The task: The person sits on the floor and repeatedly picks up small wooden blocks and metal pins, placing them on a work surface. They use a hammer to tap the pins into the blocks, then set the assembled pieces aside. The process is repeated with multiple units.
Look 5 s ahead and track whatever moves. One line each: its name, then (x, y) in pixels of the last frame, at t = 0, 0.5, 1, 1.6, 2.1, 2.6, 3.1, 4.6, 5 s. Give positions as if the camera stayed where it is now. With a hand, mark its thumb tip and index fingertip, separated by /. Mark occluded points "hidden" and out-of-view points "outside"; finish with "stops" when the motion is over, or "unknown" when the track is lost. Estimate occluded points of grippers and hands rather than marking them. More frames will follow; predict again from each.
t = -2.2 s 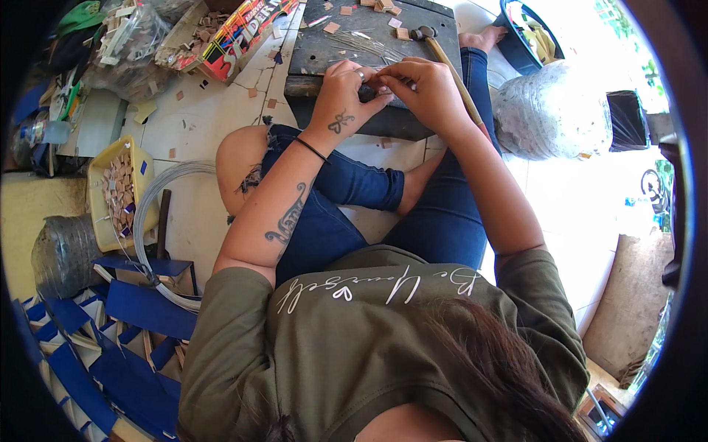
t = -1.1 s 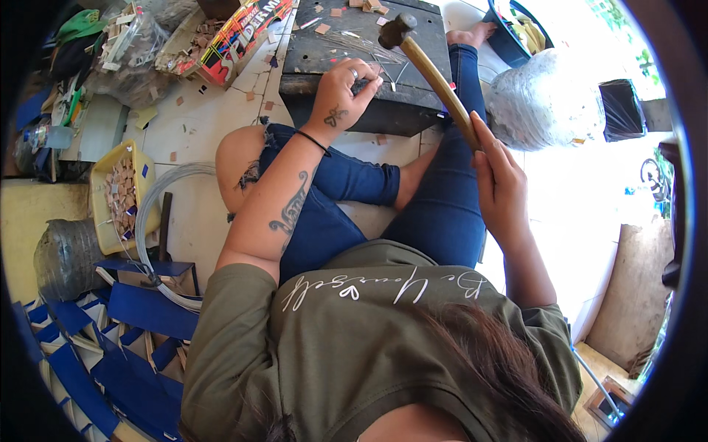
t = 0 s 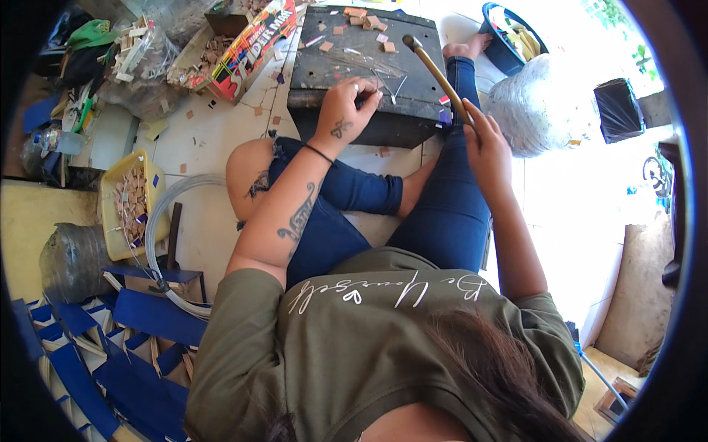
hammer with wooden handle: (446, 85) (443, 91) (443, 91) (443, 91) (443, 91) (437, 87) (442, 99) (434, 112) (431, 76)
small wooden block: (377, 91) (391, 110) (394, 114) (393, 101) (372, 92) (377, 86) (379, 85) (378, 86) (355, 83)
thin metal pin: hidden hidden hidden (402, 86) (368, 81) (378, 84) (380, 83) (380, 84) hidden
left hand: (378, 94)/(373, 95) (391, 126)/(384, 123) (388, 120)/(389, 118) (392, 107)/(392, 104) (371, 99)/(371, 93) (378, 90)/(372, 90) (377, 91)/(377, 89) (377, 93)/(373, 91) (352, 88)/(348, 90)
right hand: (467, 129)/(465, 103) (401, 116)/(404, 108) (403, 111)/(397, 114) (404, 91)/(404, 96) (371, 79)/(375, 76) (431, 108)/(443, 84) (471, 155)/(466, 129) (470, 166)/(466, 134) (451, 117)/(452, 92)

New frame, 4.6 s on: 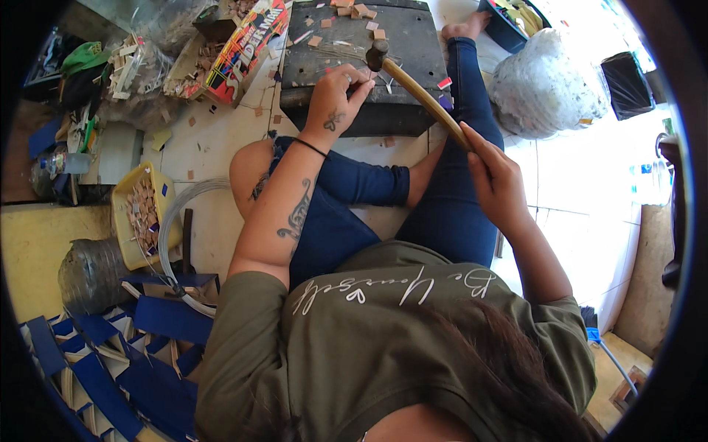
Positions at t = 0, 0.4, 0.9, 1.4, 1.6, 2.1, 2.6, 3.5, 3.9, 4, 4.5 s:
hammer with wooden handle: (427, 101) (428, 61) stops
small wooden block: (372, 76) (347, 76) hidden hidden hidden hidden hidden hidden hidden hidden hidden
left hand: (371, 83)/(367, 82) (344, 81)/(340, 84) (129, 188)/(134, 183) (261, 172)/(244, 162) (267, 177)/(245, 164) (255, 171)/(234, 155) (285, 128)/(276, 98) (224, 40)/(236, 40) (262, 41)/(258, 47) (261, 48)/(260, 51) (299, 64)/(291, 76)
right hand: (474, 154)/(467, 120) (453, 102)/(452, 76) (489, 99)/(508, 77) (501, 120)/(517, 103) (532, 107)/(532, 99) (602, 126)/(576, 124) (627, 167)/(611, 139) (552, 89)/(534, 70) (479, 90)/(479, 87) (449, 74)/(447, 71) (438, 46)/(436, 56)

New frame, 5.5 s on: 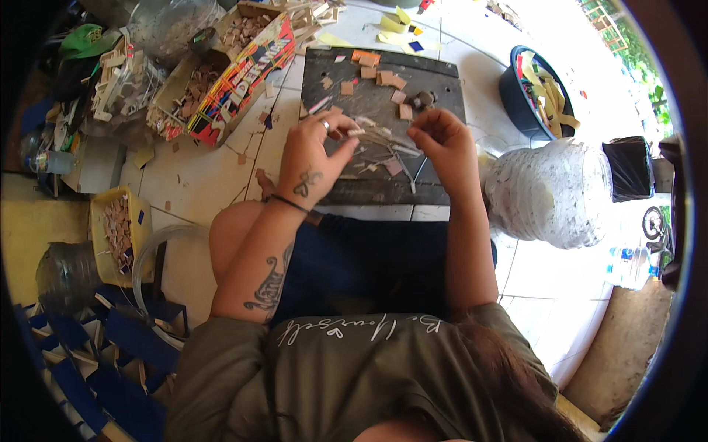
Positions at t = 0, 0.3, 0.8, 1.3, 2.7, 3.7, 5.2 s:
hammer with wooden handle: (427, 105) (427, 105) (427, 105) (427, 105) (427, 105) (446, 211) (474, 157)
small wooden block: (355, 133) (370, 168) (374, 171) (376, 171) (381, 164) (379, 161) (355, 152)
thin metal pin: (405, 133) (388, 149) (380, 167) (378, 168) (383, 162) (382, 160) hidden
left hand: (355, 140)/(355, 129) (366, 172)/(364, 166) (371, 178)/(368, 169) (371, 177)/(369, 169) (382, 168)/(374, 170) (379, 166)/(372, 166) (361, 154)/(354, 155)
right hand: (406, 134)/(410, 129) (396, 152)/(397, 145) (385, 165)/(393, 161) (382, 165)/(390, 161) (454, 174)/(476, 148) (459, 262)/(463, 227) (481, 193)/(489, 164)

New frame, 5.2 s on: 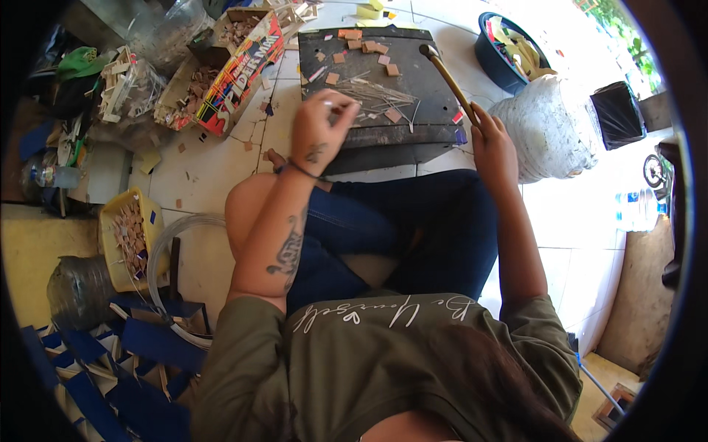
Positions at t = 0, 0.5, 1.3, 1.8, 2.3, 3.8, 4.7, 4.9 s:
hammer with wooden handle: (457, 92) (442, 90) (442, 90) (442, 90) (442, 90) (442, 90) (427, 132) (423, 142)
small wooden block: hidden hidden (351, 48) (335, 69) (365, 121) (373, 118) stops
thin metal pin: hidden hidden hidden (399, 104) (392, 105) (373, 115) stops
left hand: (359, 104)/(353, 107) (114, 215)/(109, 218) (349, 53)/(347, 46) (335, 77)/(337, 68) (364, 125)/(361, 119) (379, 124)/(371, 123) stops
right hand: (473, 128)/(473, 101) (389, 102)/(391, 87) (416, 114)/(423, 111) (410, 106)/(408, 102) (401, 108)/(403, 103) (378, 116)/(383, 107) (463, 185)/(459, 147) (460, 193)/(452, 154)

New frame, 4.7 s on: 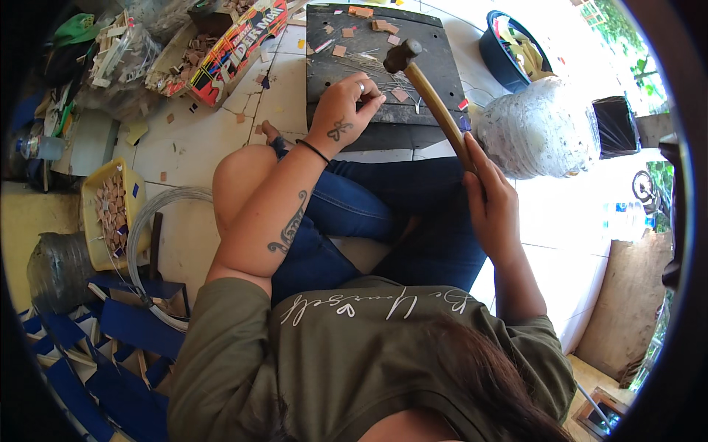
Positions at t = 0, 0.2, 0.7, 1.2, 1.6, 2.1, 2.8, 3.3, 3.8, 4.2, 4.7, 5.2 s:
hammer with wooden handle: (439, 112) (434, 122) (436, 121) (435, 118) (427, 122) (453, 82) (445, 78) stops
small wooden block: (381, 95) (381, 95) (381, 94) (380, 94) (380, 94) (245, 72) hidden hidden hidden hidden hidden hidden
small wooden block: hidden hidden hidden hidden hidden hidden hidden (359, 17) (369, 100) (373, 102) stops
thin metal pin: hidden hidden hidden hidden hidden hidden (392, 48) (410, 64) (383, 72) (384, 93) stops
left hand: (382, 98)/(375, 101) (382, 99)/(375, 100) (381, 99)/(374, 100) (381, 99)/(374, 100) (380, 99)/(374, 100) (237, 86)/(233, 85) (169, 89)/(162, 69) (356, 22)/(355, 14) (368, 102)/(366, 94) (373, 108)/(370, 100) stops
right hand: (469, 170)/(470, 130) (465, 178)/(461, 137) (463, 177)/(460, 137) (465, 177)/(462, 136) (461, 175)/(457, 136) (459, 104)/(465, 84) (392, 71)/(392, 68) (418, 67)/(412, 63) (395, 78)/(389, 73) (391, 89)/(389, 82) (391, 94)/(393, 88) (389, 95)/(390, 88)

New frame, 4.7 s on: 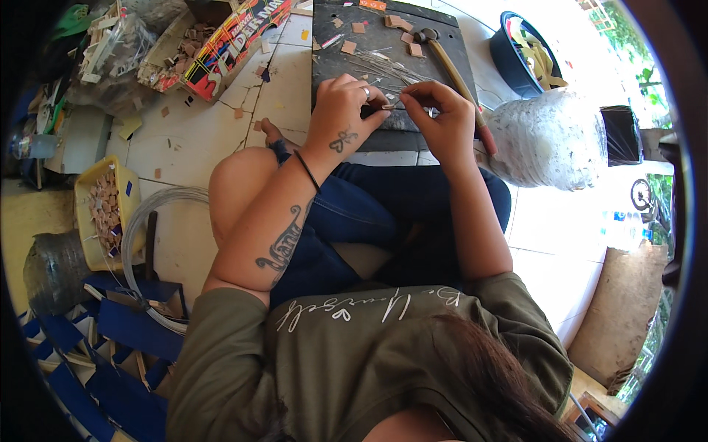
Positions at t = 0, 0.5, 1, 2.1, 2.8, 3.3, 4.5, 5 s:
hammer with wooden handle: (461, 84) (461, 84) (461, 84) (461, 89) (454, 135) (474, 101) (466, 95) (466, 95)
small wooden block: (387, 107) (388, 107) (388, 106) (390, 96) (387, 97) (390, 94) (396, 100) (405, 108)
left hand: (386, 113)/(383, 106) (386, 111)/(382, 105) (386, 111)/(381, 106) (389, 100)/(384, 101) (387, 102)/(380, 104) (390, 100)/(384, 100) (393, 105)/(394, 114) (400, 113)/(399, 124)
right hand: (404, 99)/(406, 92) (401, 100)/(403, 92) (396, 95)/(399, 89) (468, 116)/(468, 100) (483, 194)/(486, 153) (477, 140)/(483, 114) (405, 96)/(401, 98) (413, 99)/(405, 109)

